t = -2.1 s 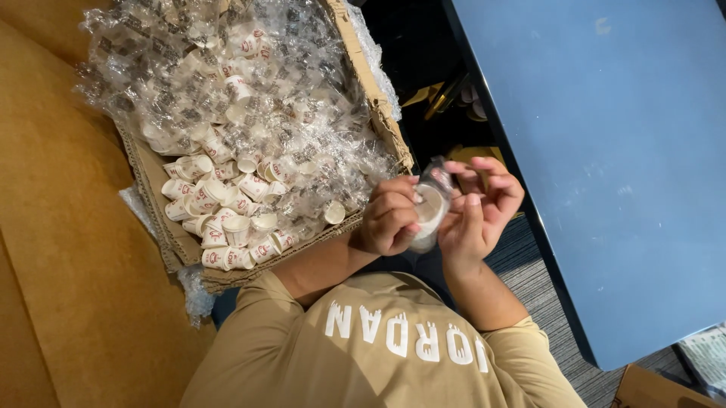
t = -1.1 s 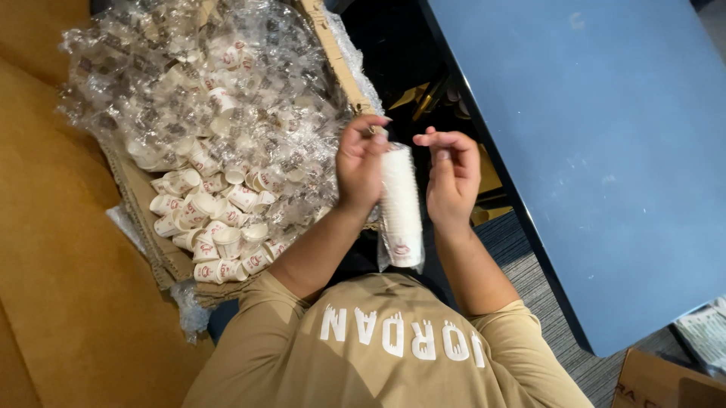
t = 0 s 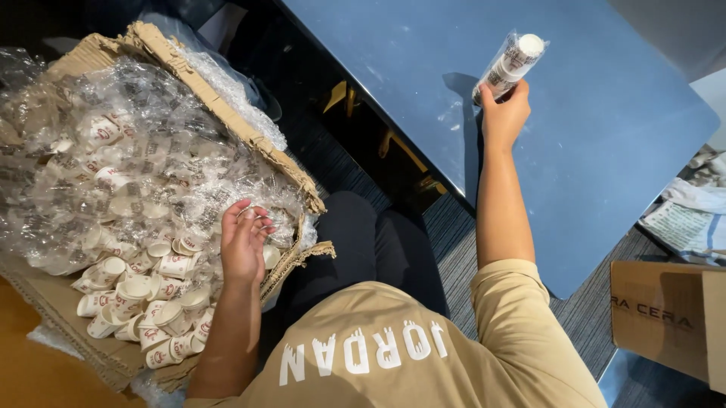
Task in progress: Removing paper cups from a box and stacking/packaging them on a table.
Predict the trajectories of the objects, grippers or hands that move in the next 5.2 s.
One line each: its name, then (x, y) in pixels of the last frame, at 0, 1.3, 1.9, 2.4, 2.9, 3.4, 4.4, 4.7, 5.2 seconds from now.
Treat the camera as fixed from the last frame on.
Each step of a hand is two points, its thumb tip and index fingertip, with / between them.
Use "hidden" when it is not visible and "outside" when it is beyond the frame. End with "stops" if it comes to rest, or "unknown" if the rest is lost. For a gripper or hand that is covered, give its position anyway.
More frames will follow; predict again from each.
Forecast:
plastic-wrapped stack of paper cups: (509, 68) (367, 149) stops
stack of white paper cups: hidden hidden hidden (213, 229) (231, 238) (230, 243) (234, 248) (233, 254) (233, 261)
white paper cup with red print: hidden (206, 228) (176, 248) (170, 260) hidden hidden hidden hidden hidden
white paper cup with red print: hidden hidden hidden hidden hidden hidden (87, 280) (107, 269) (172, 270)
left hand: (249, 215)/(250, 202) (217, 244)/(190, 220) (162, 250)/(161, 246) (144, 264)/(157, 257) (200, 258)/(209, 232) (143, 281)/(136, 276) (199, 235)/(184, 217) (157, 245)/(117, 230) (187, 259)/(188, 246)
right hand: (483, 85)/(510, 75) (252, 198)/(252, 188) (230, 271)/(205, 270) (221, 249)/(213, 216) (235, 265)/(222, 220) (241, 261)/(227, 224) (245, 266)/(220, 234) (246, 271)/(219, 239) (254, 278)/(224, 238)

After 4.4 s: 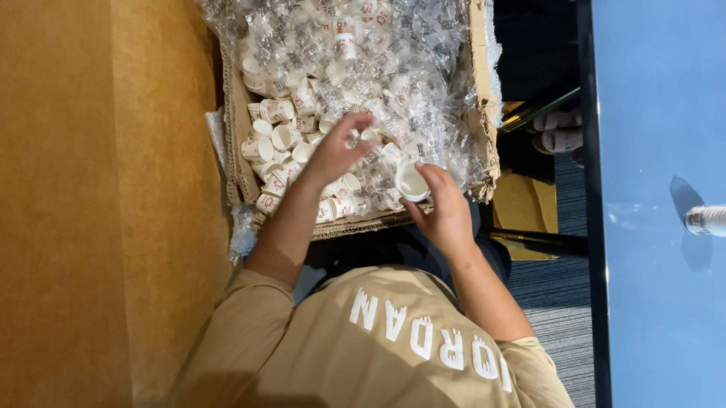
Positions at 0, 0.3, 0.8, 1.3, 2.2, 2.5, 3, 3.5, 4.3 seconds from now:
stack of white paper cups: (413, 181) (407, 185) (392, 188) (395, 195) (376, 197) (379, 194) (390, 184) (384, 196) (395, 179)
white paper cup with red print: (278, 111) (282, 112) (374, 162) (388, 172) (368, 182) hidden hidden hidden hidden
white paper cup with red print: hidden hidden hidden hidden hidden hidden (307, 109) (380, 191) hidden
left hand: (376, 144)/(372, 120) (318, 121)/(302, 87) (365, 158)/(374, 149) (386, 200)/(391, 175) (366, 194)/(365, 185) (334, 131)/(332, 125) (322, 135)/(301, 110) (386, 200)/(384, 181) (383, 127)/(379, 129)
right hand: (402, 201)/(420, 163) (398, 205)/(413, 166) (393, 214)/(405, 166) (390, 218)/(404, 173) (370, 222)/(404, 166) (376, 219)/(388, 179) (386, 207)/(402, 164) (380, 215)/(389, 173) (391, 208)/(419, 160)

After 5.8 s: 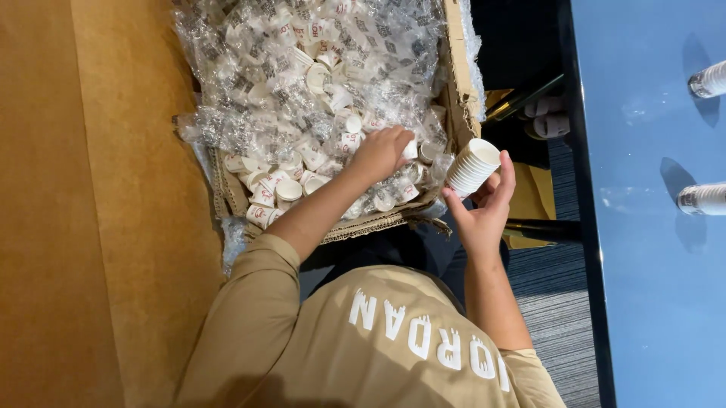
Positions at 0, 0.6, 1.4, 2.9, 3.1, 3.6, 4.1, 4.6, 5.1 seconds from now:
stack of white paper cups: (472, 168) (401, 180) (414, 180) (398, 199) (398, 195) (390, 193) (398, 178) (429, 135) (424, 140)
white paper cup with red print: (407, 148) (388, 136) hidden hidden hidden hidden hidden hidden hidden
left hand: (408, 161)/(410, 137) (398, 156)/(391, 116) (344, 111)/(347, 107) (394, 192)/(397, 182) (358, 149)/(356, 144) (355, 173)/(354, 160) (333, 189)/(339, 180) (350, 120)/(352, 105) (360, 118)/(360, 119)
right hand: (443, 190)/(506, 154) (392, 206)/(418, 155) (398, 208)/(431, 155) (386, 225)/(412, 170) (388, 224)/(407, 174) (382, 223)/(400, 170) (385, 202)/(415, 152) (409, 153)/(455, 120) (408, 159)/(449, 123)

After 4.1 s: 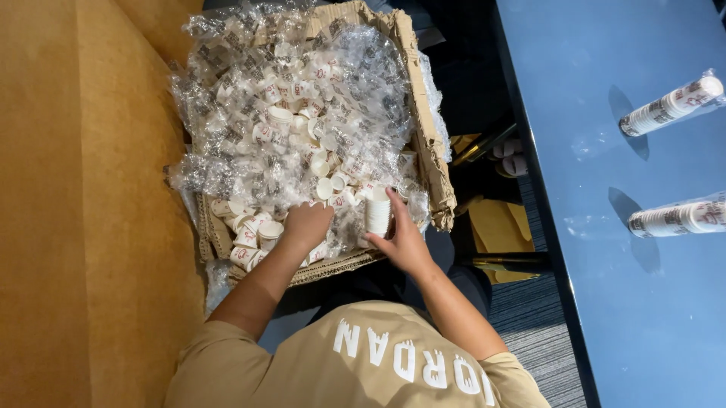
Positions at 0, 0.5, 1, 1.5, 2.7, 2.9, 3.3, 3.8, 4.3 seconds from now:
stack of white paper cups: (377, 213) (404, 172) (400, 177) (395, 181) (377, 196) (373, 199) (374, 198) (369, 198) (388, 192)
white paper cup with red print: hidden hidden hidden hidden hidden (316, 131) (321, 142) (362, 180) hidden
left hand: (317, 226)/(323, 217) (331, 161)/(333, 147) (342, 158)/(342, 159) (344, 149)/(335, 145) (317, 135)/(324, 130) (316, 139)/(318, 138) (320, 157)/(312, 138) (357, 190)/(365, 183) (386, 150)/(387, 141)
right hand: (365, 236)/(391, 188) (387, 190)/(426, 158) (386, 195)/(421, 161) (384, 202)/(412, 162) (371, 222)/(390, 177) (369, 225)/(386, 178) (366, 225)/(387, 177) (368, 226)/(387, 178) (376, 216)/(409, 178)

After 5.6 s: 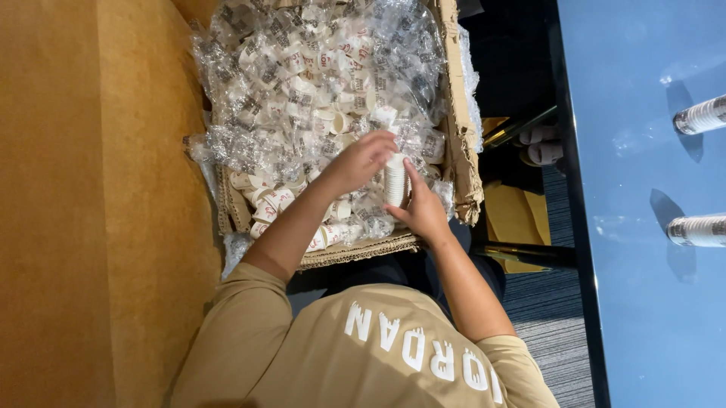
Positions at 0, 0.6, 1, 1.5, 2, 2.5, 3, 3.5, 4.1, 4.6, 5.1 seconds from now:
stack of white paper cups: (395, 180) (396, 180) (391, 181) (390, 185) (390, 182) (394, 181) (401, 181) (455, 172) (505, 156) (530, 150) (491, 179)
clear plastic sleeve: hidden hidden hidden hidden hidden hidden hidden (425, 145) (427, 139) (437, 157) (431, 182)
white paper cup with red print: hidden (356, 105) (368, 131) (390, 159) hidden hidden hidden hidden hidden hidden hidden
white paper cup with red print: hidden hidden hidden hidden (342, 110) (355, 109) (404, 160) hidden hidden hidden hidden
left hand: (390, 155)/(395, 151) (362, 118)/(357, 89) (367, 149)/(376, 120) (390, 169)/(400, 145) (376, 132)/(376, 114) (349, 110)/(347, 97) (405, 173)/(401, 170) (409, 165)/(417, 123) (422, 144)/(413, 129) (432, 177)/(437, 143) (444, 204)/(453, 147)
right hand: (387, 210)/(409, 159) (385, 208)/(413, 157) (384, 211)/(405, 159) (385, 214)/(406, 161) (383, 213)/(408, 161) (385, 210)/(414, 159) (387, 206)/(431, 160) (428, 185)/(500, 171) (501, 168)/(550, 146) (478, 163)/(618, 177) (450, 199)/(565, 191)

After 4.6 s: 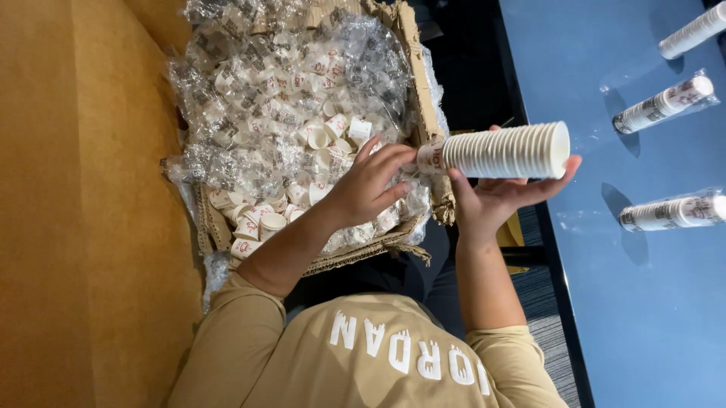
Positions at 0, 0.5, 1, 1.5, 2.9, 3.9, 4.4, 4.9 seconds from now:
stack of white paper cups: (495, 152) (462, 180) (470, 180) (456, 185) (402, 180) (412, 194) (422, 192) (407, 207)
clear plastic sleeve: (413, 164) (408, 187) (414, 200) (406, 214) (398, 191) (414, 198) (422, 195) (407, 203)
left hand: (409, 183)/(412, 151) (422, 208)/(426, 154) (432, 231)/(433, 160) (421, 238)/(422, 195) (411, 196)/(410, 162) (378, 178)/(370, 153) (385, 231)/(372, 222) (396, 194)/(390, 190)
right hand: (449, 166)/(572, 171) (426, 202)/(527, 186) (440, 202)/(537, 182) (430, 215)/(518, 173) (419, 203)/(429, 176) (437, 188)/(448, 179) (451, 192)/(464, 198) (422, 200)/(441, 190)

